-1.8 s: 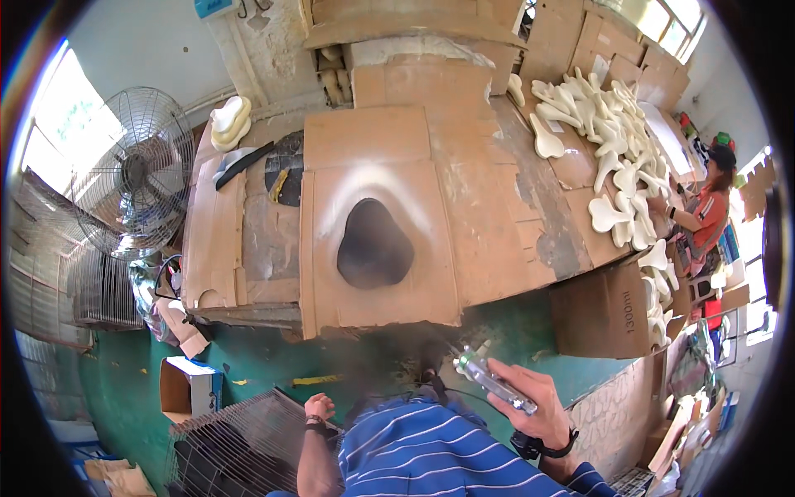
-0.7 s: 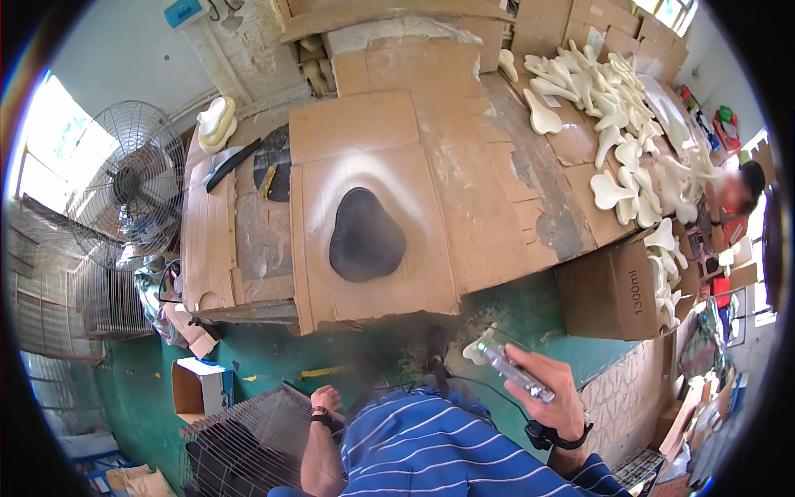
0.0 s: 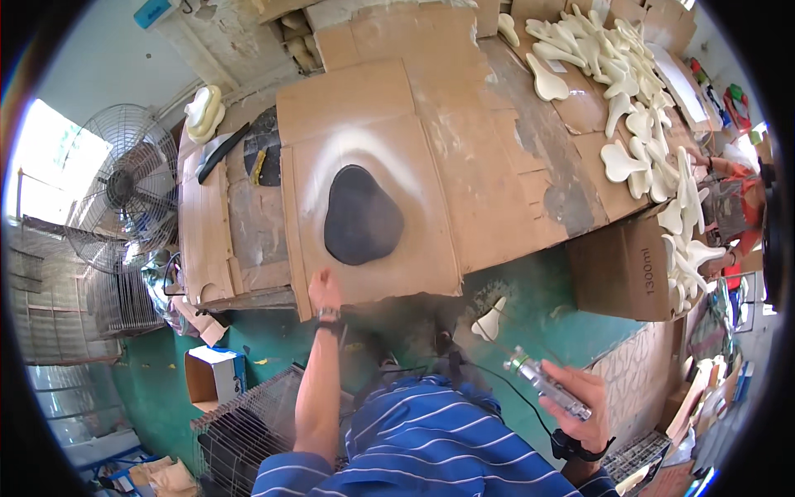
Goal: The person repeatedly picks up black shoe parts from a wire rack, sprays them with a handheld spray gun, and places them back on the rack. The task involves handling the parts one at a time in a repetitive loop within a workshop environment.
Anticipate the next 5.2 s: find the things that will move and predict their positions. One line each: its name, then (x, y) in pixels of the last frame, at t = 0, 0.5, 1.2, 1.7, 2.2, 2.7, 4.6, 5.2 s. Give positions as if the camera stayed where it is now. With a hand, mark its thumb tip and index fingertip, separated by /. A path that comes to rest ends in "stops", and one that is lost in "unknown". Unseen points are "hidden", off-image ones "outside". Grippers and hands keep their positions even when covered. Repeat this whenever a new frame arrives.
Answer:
metal spray gun: (549, 386) (553, 356) (532, 331) (476, 333) (379, 434) (355, 480) (402, 422) (531, 317)
black saddle-shaped cover: (361, 217) (363, 213) (306, 139) (216, 449) outside outside outside hidden
left hand: (328, 277)/(324, 274) (335, 243)/(328, 240) (256, 182)/(256, 171) (254, 449)/(240, 430) outside outside outside (365, 415)/(369, 413)
right hand: (545, 401)/(548, 361) (548, 373)/(554, 333) (534, 348)/(529, 312) (491, 339)/(460, 324) (391, 436)/(366, 431) (364, 484)/(349, 477) (414, 425)/(393, 411) (529, 337)/(530, 295)

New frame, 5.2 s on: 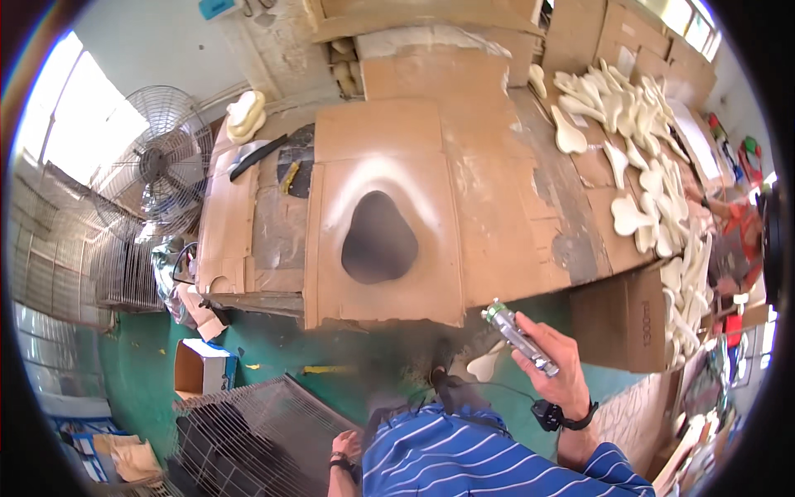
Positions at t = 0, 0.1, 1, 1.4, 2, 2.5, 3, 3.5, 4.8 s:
metal spray gun: (519, 339) (519, 358) (497, 398) (493, 369) (506, 381) (533, 388) (524, 378) (518, 368) (330, 442)
black saddle-shaped cover: (379, 240) (379, 240) (379, 240) (379, 240) (379, 240) (379, 240) (374, 242) (362, 168) outside
left hand: (349, 432)/(353, 432) (337, 429)/(346, 431) (328, 406)/(329, 406) (326, 389)/(327, 387) (335, 393)/(335, 396) (342, 296)/(338, 291) (347, 252)/(342, 250) (326, 178)/(327, 171) outside
right hand: (516, 358)/(519, 319) (516, 377)/(516, 336) (489, 412)/(495, 375) (487, 386)/(494, 345) (501, 398)/(507, 361) (525, 402)/(534, 363) (519, 392)/(527, 355) (515, 386)/(517, 346) (340, 447)/(329, 439)

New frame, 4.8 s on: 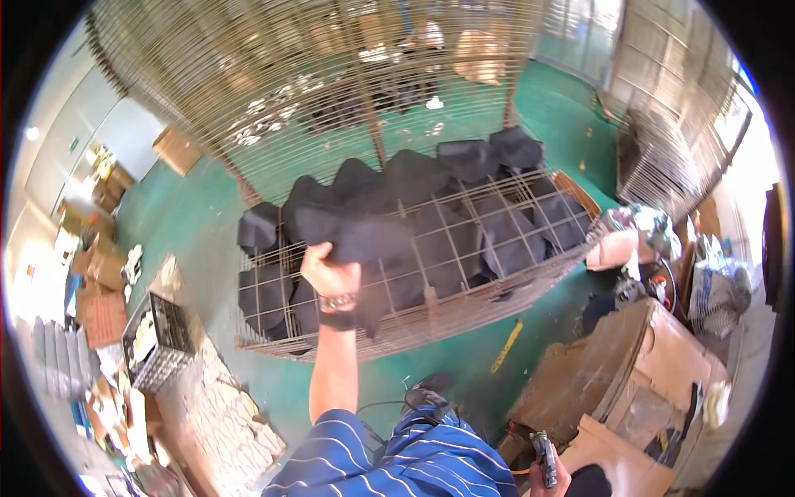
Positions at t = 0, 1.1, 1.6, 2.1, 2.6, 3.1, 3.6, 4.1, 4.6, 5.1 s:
metal spray gun: (544, 457) (512, 415) (518, 428) (543, 493) outside outside outside outside outside outside
black saddle-shaped cover: (358, 248) (239, 275) (263, 288) stops
left hand: (324, 247)/(322, 227) (232, 301)/(224, 297) (265, 311)/(256, 308) (397, 292)/(388, 273) (526, 383)/(529, 376) (510, 368)/(509, 365) (516, 372)/(514, 369) (522, 380)/(521, 377) (519, 370)/(514, 371) (522, 379)/(520, 377)
right hand: (538, 468)/(544, 453) (511, 420)/(508, 405) (515, 441)/(518, 416) outside/(553, 487) outside outside outside outside outside outside

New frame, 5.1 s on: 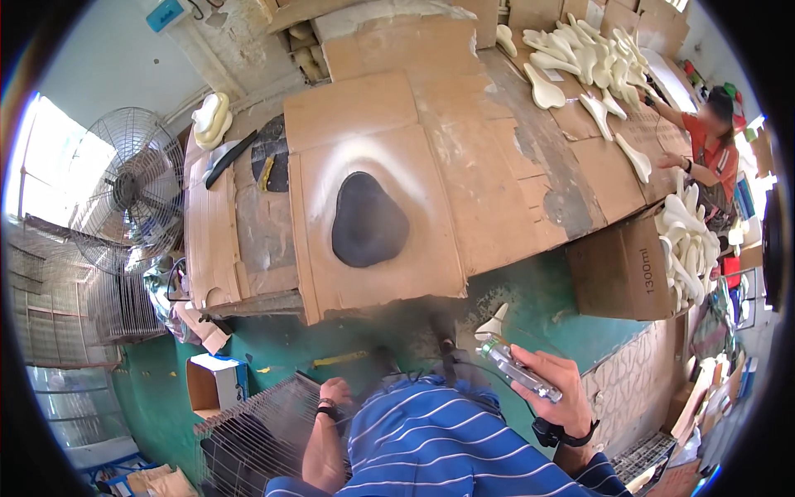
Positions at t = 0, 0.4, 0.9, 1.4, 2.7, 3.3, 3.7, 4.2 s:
metal spray gun: (519, 372) (543, 368) (544, 351) (533, 336) (365, 427) (355, 469) (377, 422) (520, 296)
black saddle-shaped cover: (369, 222) (369, 222) (367, 221) (366, 207) outside outside hidden hidden
left hand: (341, 380)/(341, 376) (325, 336)/(324, 332) (347, 254)/(340, 248) (332, 193)/(332, 194) outside outside outside (378, 418)/(376, 414)
right hand: (519, 381)/(521, 342) (539, 379)/(545, 340) (540, 366)/(543, 328) (531, 349)/(530, 314) (375, 433)/(358, 425) (360, 474)/(348, 463) (397, 425)/(359, 416) (520, 316)/(513, 278)

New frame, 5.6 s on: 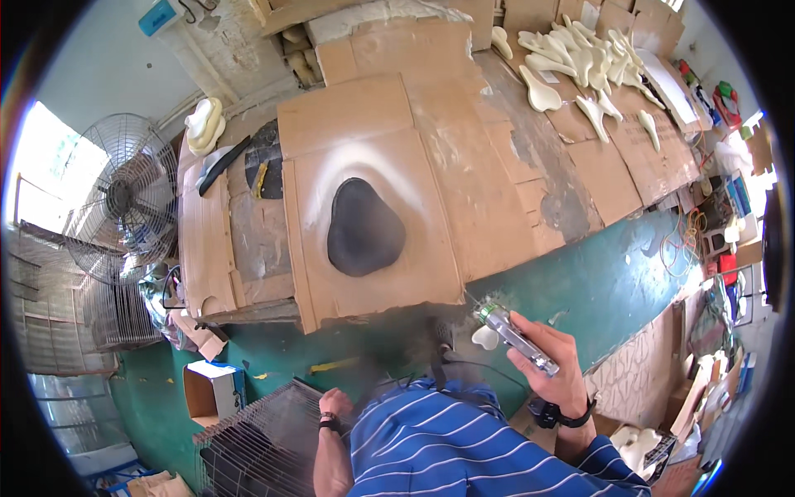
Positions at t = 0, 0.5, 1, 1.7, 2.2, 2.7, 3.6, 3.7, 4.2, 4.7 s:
metal spray gun: (518, 339) (536, 346) (565, 347) (529, 344) (490, 345) (394, 370) (361, 399) (364, 400) (438, 333) (509, 383)
black saddle-shaped cover: (365, 229) (365, 229) (366, 230) (351, 163) (247, 249) outside outside outside hidden hidden
left hand: (340, 391)/(341, 383) (346, 348)/(346, 342) (345, 268)/(335, 262) (317, 166)/(317, 161) (235, 304)/(229, 283) outside outside outside (319, 446)/(307, 442) (341, 379)/(339, 374)
right hand: (509, 363)/(509, 323) (536, 360)/(532, 321) (567, 359)/(560, 321) (536, 366)/(531, 320) (496, 359)/(483, 331) (402, 373)/(379, 366) (371, 403)/(348, 397) (373, 403)/(350, 396) (449, 347)/(427, 319) (507, 395)/(508, 359)

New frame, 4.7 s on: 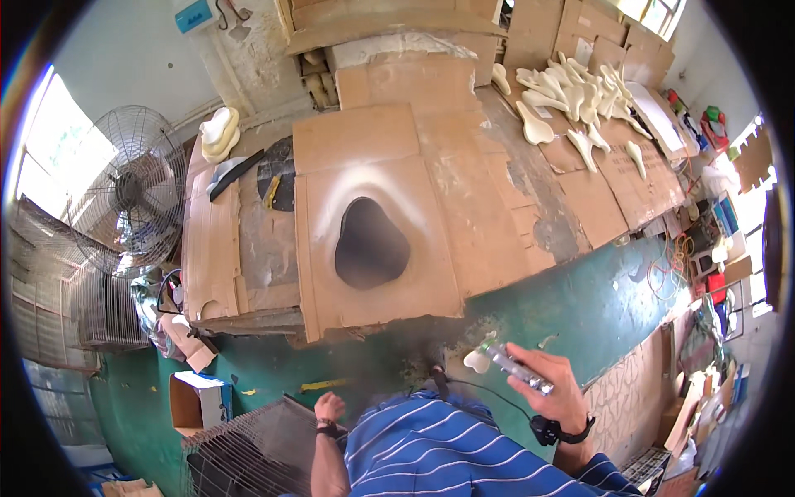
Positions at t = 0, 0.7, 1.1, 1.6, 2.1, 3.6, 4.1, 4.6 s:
metal spray gun: (515, 368) (523, 364) (511, 352) (526, 357) (556, 348) (449, 344) (372, 375) (342, 400)
black saddle-shaped cover: (370, 246) (370, 246) (370, 246) (370, 246) (367, 245) (203, 282) outside outside
left hand: (334, 396)/(331, 391) (337, 409)/(337, 404) (335, 393)/(337, 390) (333, 343)/(332, 340) (344, 282)/(335, 275) (188, 314)/(169, 298) outside outside
right hand: (514, 381)/(513, 344) (517, 380)/(521, 344) (508, 369)/(512, 330) (524, 368)/(526, 329) (552, 363)/(552, 325) (466, 358)/(451, 336) (382, 384)/(360, 369) (353, 404)/(331, 397)

